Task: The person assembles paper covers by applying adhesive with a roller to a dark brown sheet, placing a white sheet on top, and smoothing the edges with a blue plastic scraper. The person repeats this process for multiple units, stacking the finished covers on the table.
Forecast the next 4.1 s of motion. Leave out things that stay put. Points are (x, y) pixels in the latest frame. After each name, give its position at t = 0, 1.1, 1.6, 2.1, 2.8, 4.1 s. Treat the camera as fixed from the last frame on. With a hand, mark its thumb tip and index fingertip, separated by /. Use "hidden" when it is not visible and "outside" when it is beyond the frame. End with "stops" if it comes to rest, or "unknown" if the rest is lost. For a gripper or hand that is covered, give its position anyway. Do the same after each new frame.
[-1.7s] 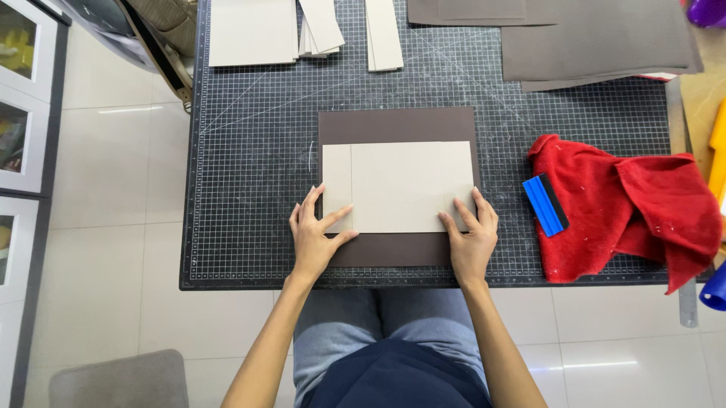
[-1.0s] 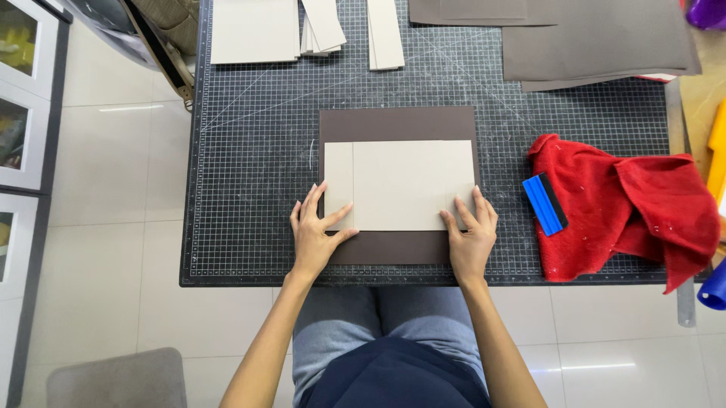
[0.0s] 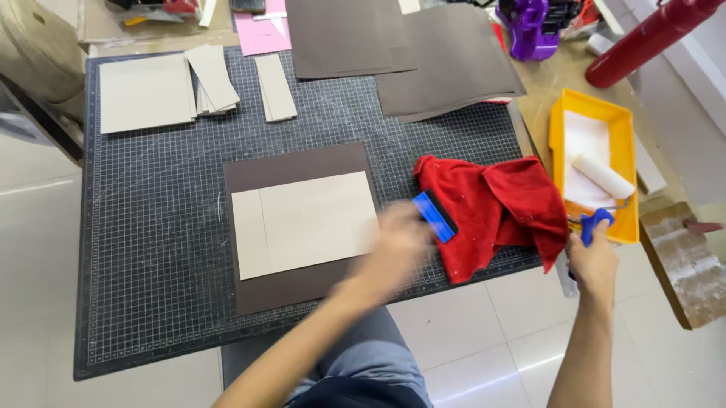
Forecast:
blue-handled paint roller: (601, 209) (642, 188) (655, 175) (696, 194) (471, 223) (462, 255)
dark brown sheet: (297, 168) (297, 168) (297, 168) (297, 168) (297, 168) (318, 185)
left hand: (420, 252)/(429, 233) (564, 241)/(574, 225) (566, 237)/(573, 224) (561, 249)/(600, 232) (275, 304)/(214, 301) (191, 239)/(189, 226)
right hand: (571, 230)/(604, 214) (624, 225)/(634, 199) (640, 222)/(645, 193) (683, 228)/(667, 226) (454, 297)/(450, 271) (429, 304)/(442, 282)

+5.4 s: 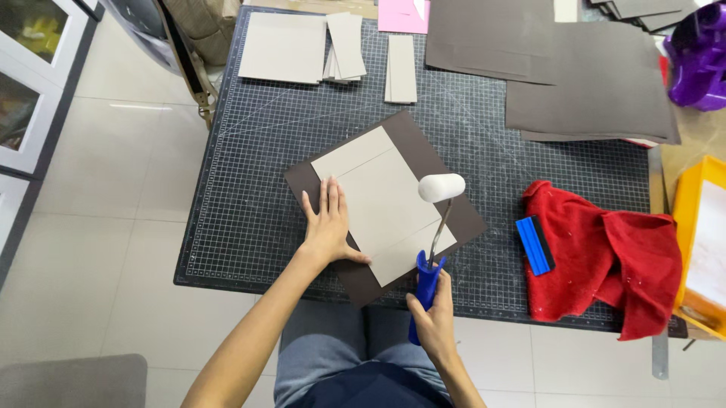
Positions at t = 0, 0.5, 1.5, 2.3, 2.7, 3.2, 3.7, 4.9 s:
blue-handled paint roller: (436, 245) (470, 271) (389, 163) (456, 253) (454, 250) (474, 271) (480, 283) (482, 277)
right hand: (408, 296)/(426, 266) (489, 338)/(482, 289) (406, 205)/(399, 172) (480, 322)/(473, 276) (475, 321)/(470, 277) (489, 336)/(484, 290) (496, 346)/(489, 296) (510, 341)/(497, 291)

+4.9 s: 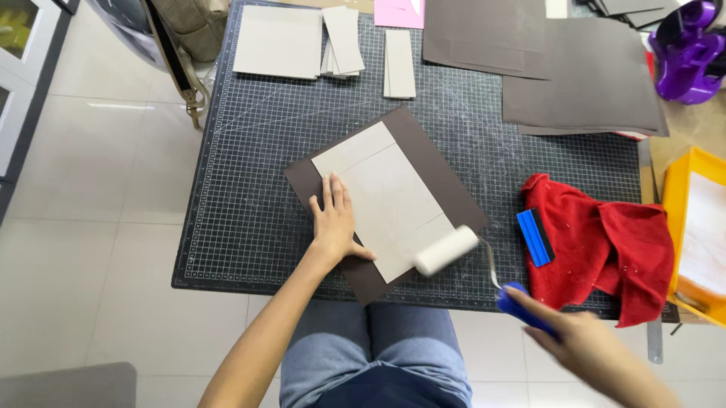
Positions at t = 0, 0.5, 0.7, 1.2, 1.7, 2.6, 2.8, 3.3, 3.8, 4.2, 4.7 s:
blue-handled paint roller: (490, 267) (364, 162) (359, 162) (396, 215) (402, 224) (422, 247) (422, 249) (422, 249) (423, 252) (426, 252) (430, 256)
beige creased cardboard sheet: (386, 201) (386, 201) (380, 202) (388, 209) (389, 215) (393, 210) (393, 212) (394, 211) (388, 208) (391, 205) (388, 200)
left hand: (371, 262)/(338, 184) (370, 264)/(338, 186) (370, 260)/(341, 188) (366, 249)/(372, 237) (366, 250)/(363, 236) (348, 191)/(356, 168) (347, 186)/(352, 163) (348, 192)/(356, 172) (330, 159)/(334, 148) (321, 165)/(332, 154) (345, 206)/(363, 200)
right hand: (520, 329)/(505, 281) (376, 206)/(369, 174) (373, 213)/(366, 179) (415, 274)/(405, 233) (421, 284)/(411, 244) (440, 312)/(430, 270) (441, 315)/(431, 271) (441, 316)/(432, 272) (442, 320)/(432, 276) (444, 319)/(434, 275) (451, 325)/(439, 281)

